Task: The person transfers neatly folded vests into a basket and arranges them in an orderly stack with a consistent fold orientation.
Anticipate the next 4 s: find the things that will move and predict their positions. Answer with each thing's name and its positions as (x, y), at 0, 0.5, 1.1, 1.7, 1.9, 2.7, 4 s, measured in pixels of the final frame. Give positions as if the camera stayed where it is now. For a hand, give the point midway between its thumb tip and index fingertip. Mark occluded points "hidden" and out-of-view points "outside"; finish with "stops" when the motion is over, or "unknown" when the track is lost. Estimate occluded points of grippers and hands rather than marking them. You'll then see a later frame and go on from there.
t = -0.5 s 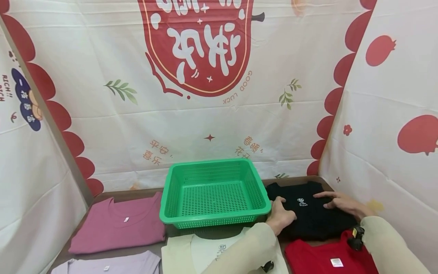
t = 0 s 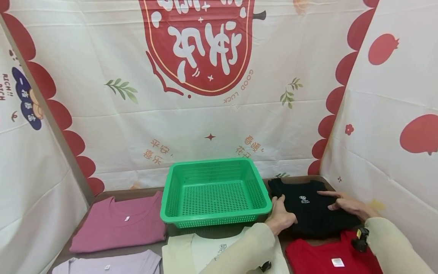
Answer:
black folded vest: (308, 207) (320, 196) (305, 178) (254, 176) (235, 177) (218, 179) (218, 182)
left hand: (298, 207) (308, 195) (290, 176) (236, 176) (218, 178) (202, 181) (202, 179)
right hand: (330, 200) (341, 188) (328, 170) (277, 166) (259, 167) (243, 170) (243, 173)

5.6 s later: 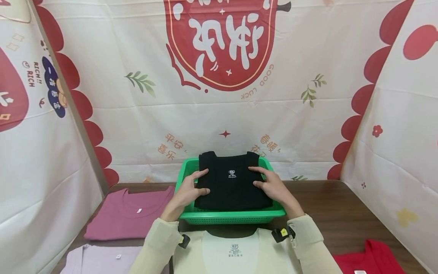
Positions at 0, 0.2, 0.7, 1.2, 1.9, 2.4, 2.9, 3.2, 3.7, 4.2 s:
right hand: (258, 175) (258, 175) (259, 177) (258, 178) (257, 179) (257, 180) (257, 182) (256, 182) (256, 183) (256, 186)

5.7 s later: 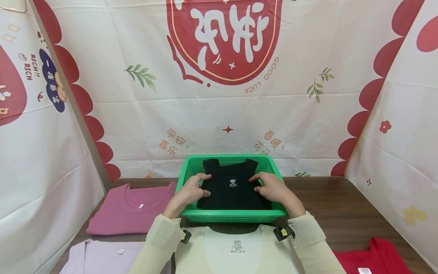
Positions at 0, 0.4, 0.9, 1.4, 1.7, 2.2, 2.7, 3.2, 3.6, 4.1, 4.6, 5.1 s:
right hand: (259, 185) (260, 185) (259, 186) (261, 187) (261, 188) (260, 188) (260, 189) (263, 190) (262, 191) (262, 194) stops

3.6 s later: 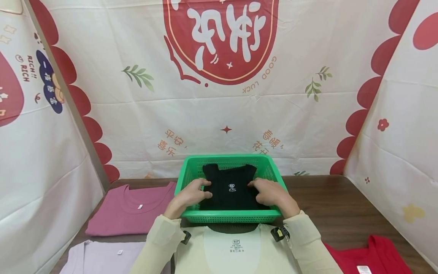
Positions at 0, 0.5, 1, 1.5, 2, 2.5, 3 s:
left hand: (219, 189) (220, 188) (220, 189) (221, 187) (222, 190) (223, 182) (229, 179)
right hand: (261, 190) (261, 194) (260, 195) (258, 193) (257, 194) (253, 183) (255, 174)

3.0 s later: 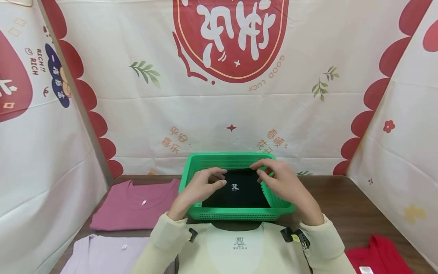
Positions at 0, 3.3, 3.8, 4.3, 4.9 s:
red folded vest: (376, 261) (362, 266) (363, 262) (352, 245) (309, 216)
right hand: (261, 172) outside (405, 265) unknown

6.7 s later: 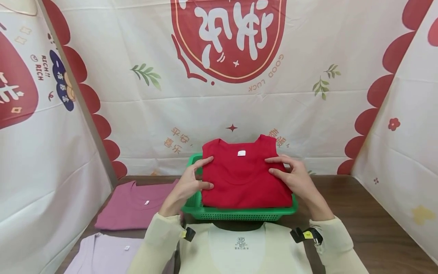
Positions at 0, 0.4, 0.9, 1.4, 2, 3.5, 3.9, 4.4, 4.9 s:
red folded vest: (244, 175) (239, 174) (237, 177) (237, 179) (237, 180) (237, 183) stops
right hand: (274, 165) (269, 165) (267, 168) (267, 171) (267, 172) (265, 176) stops

